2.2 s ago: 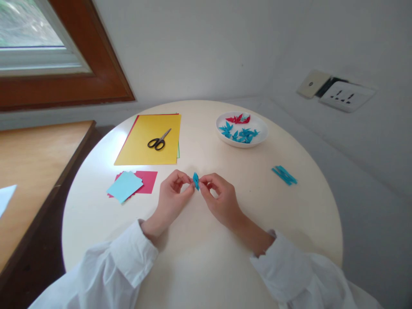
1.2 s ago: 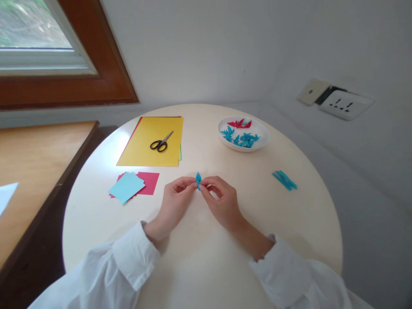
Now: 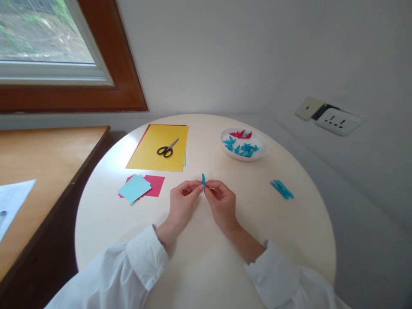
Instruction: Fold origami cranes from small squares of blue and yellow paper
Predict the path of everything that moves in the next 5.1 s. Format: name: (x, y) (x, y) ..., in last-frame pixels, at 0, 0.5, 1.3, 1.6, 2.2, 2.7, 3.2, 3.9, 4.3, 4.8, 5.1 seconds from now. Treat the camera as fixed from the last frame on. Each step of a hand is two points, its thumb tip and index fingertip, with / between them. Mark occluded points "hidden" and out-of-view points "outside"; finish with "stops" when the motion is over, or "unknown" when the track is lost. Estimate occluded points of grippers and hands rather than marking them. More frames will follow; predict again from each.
right hand: (204, 188)/(205, 187) (204, 188)/(203, 188) (202, 186)/(202, 185) (203, 186)/(204, 185) (202, 187)/(203, 186) (203, 187)/(207, 182) (202, 188)/(204, 187) (197, 195)/(199, 195) stops

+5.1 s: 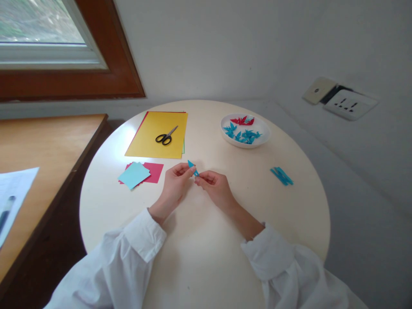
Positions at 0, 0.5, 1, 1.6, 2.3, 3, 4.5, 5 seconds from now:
left hand: (198, 168)/(195, 168) (198, 169)/(196, 168) (199, 170)/(197, 169) (201, 172)/(198, 169) (202, 173)/(200, 171) (200, 171)/(196, 173) (196, 167)/(193, 170) (200, 170)/(199, 175)
right hand: (195, 179)/(196, 181) (196, 177)/(197, 177) (200, 173)/(200, 172) (201, 174)/(201, 173) (204, 173)/(202, 173) (199, 173)/(203, 171) (194, 179)/(196, 185) (194, 178)/(199, 185)

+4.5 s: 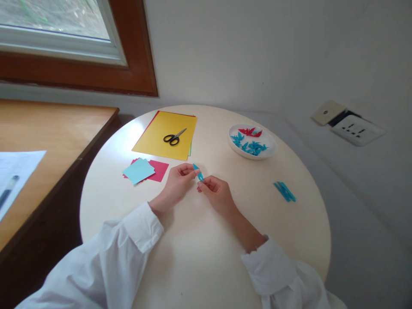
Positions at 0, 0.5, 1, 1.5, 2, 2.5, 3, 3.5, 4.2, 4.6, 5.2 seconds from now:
small blue origami crane: (198, 173) (202, 173) (199, 175) (207, 184) (208, 186) (209, 182) (214, 178) (214, 179) (210, 180) (208, 176) (205, 178)
left hand: (203, 171)/(199, 173) (206, 174)/(205, 180) (205, 176)/(203, 185) (206, 187)/(207, 194) (210, 190)/(213, 194) (211, 188)/(204, 179) (213, 189)/(210, 193) (209, 190)/(210, 194) (211, 185)/(209, 189) (208, 180)/(207, 184) (205, 179)/(203, 178)
right hand: (199, 183)/(200, 189) (199, 181)/(202, 190) (201, 183)/(202, 187) (202, 184)/(207, 187) (206, 178)/(209, 185) (203, 182)/(208, 188) (211, 176)/(215, 183) (211, 177)/(215, 184) (207, 179)/(209, 183) (207, 179)/(209, 179) (207, 180)/(207, 178)

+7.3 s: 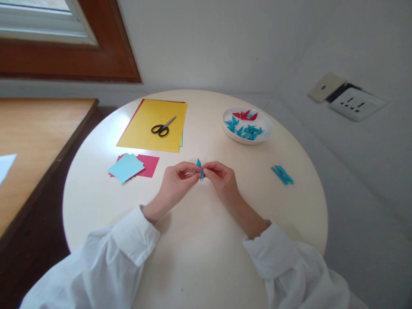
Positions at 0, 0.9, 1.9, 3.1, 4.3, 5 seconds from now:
right hand: (204, 171)/(202, 169) (198, 172)/(201, 173) (194, 177)/(196, 181) (198, 174)/(197, 174) (206, 170)/(200, 165) (201, 171)/(202, 170)

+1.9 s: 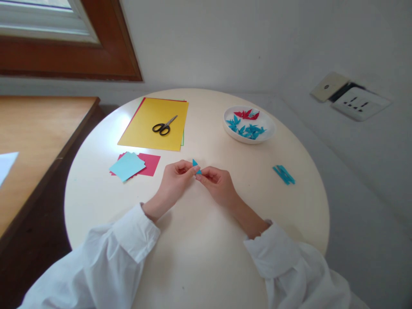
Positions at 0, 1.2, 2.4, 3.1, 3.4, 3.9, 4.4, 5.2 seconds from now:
left hand: (201, 167)/(198, 174) (202, 165)/(197, 174) (204, 169)/(203, 169) (208, 172)/(203, 172) (205, 175)/(198, 169) (205, 176)/(194, 168) (204, 175)/(191, 172) (209, 172)/(201, 172)
right hand: (195, 176)/(196, 180) (199, 173)/(198, 173) (207, 169)/(201, 164) (202, 170)/(203, 169) (202, 170)/(203, 170) (203, 168)/(205, 168) (200, 171)/(202, 172) (204, 169)/(204, 169)

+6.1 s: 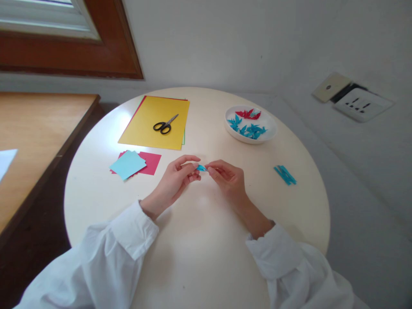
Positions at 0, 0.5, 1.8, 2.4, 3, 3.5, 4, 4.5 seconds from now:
small blue origami crane: (201, 168) (202, 167) (202, 163) (205, 171) (201, 176) (198, 179) (198, 177) (197, 172)
left hand: (201, 164)/(200, 161) (203, 165)/(201, 165) (203, 166)/(202, 164) (206, 173)/(208, 171) (202, 175)/(204, 177) (201, 181)/(203, 180) (207, 176)/(208, 176) (209, 176)/(207, 178)
right hand: (208, 169)/(206, 170) (207, 170)/(207, 171) (207, 170)/(208, 168) (208, 169)/(206, 170) (204, 172)/(204, 175) (201, 174)/(201, 179) (205, 171)/(206, 175) (206, 172)/(206, 175)

